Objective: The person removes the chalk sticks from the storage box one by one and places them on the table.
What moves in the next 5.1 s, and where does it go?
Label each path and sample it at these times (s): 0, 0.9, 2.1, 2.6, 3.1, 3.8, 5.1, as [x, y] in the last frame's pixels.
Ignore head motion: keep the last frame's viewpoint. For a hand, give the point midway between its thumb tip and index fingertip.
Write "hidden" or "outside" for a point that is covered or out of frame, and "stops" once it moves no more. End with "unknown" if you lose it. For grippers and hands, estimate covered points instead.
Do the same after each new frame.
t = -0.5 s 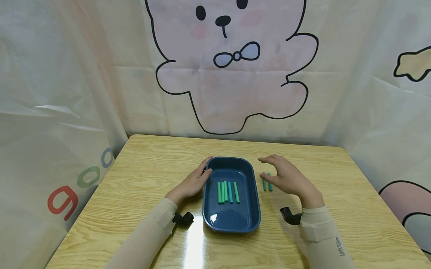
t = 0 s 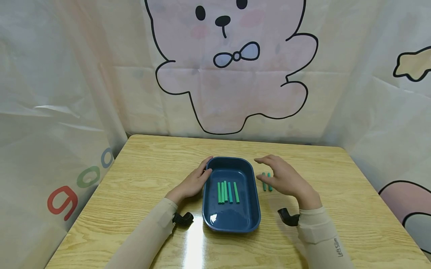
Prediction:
right hand: [260, 169] [254, 171] [248, 176] [245, 178] [244, 180] [241, 183] [237, 190]

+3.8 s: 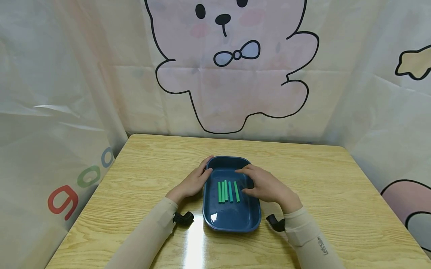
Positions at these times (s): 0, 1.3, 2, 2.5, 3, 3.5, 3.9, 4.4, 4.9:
right hand: [242, 182] [237, 190] stops

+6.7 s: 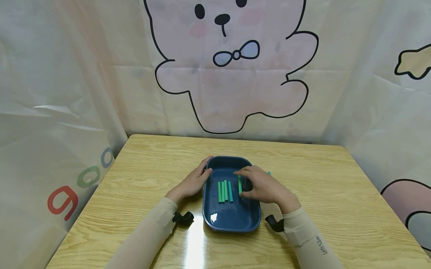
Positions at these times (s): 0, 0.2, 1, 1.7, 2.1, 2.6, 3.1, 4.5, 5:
green chalk stick: [240, 185] [240, 184] [245, 178] [249, 174] [254, 172] [258, 169] [260, 170] [260, 175] [260, 177]
right hand: [240, 185] [241, 184] [246, 178] [251, 174] [255, 171] [260, 168] [262, 169] [262, 174] [261, 176]

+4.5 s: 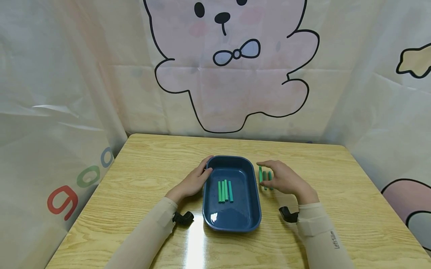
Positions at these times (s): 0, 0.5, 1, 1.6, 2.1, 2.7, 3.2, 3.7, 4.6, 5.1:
right hand: [262, 174] [262, 176] [261, 178] [261, 179] [260, 179] [260, 179] [261, 177] [261, 175] [256, 171] [251, 173]

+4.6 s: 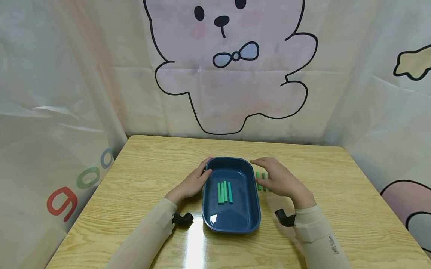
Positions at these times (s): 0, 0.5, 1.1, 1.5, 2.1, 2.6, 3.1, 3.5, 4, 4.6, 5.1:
right hand: [256, 170] [251, 173] [243, 178] [239, 182] [234, 188] [232, 191] [230, 193] [230, 194] [230, 194] [230, 193] [233, 190]

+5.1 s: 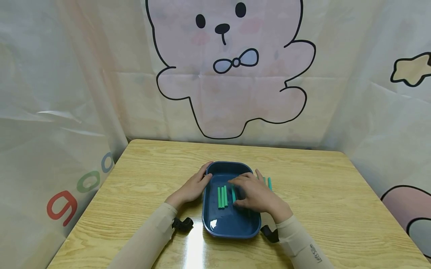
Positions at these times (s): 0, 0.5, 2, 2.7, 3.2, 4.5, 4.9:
teal chalk stick: [234, 194] [236, 191] [249, 180] [254, 178] [258, 177] [265, 179] [266, 180]
right hand: [234, 194] [237, 191] [250, 180] [256, 178] [259, 177] [266, 178] [268, 179]

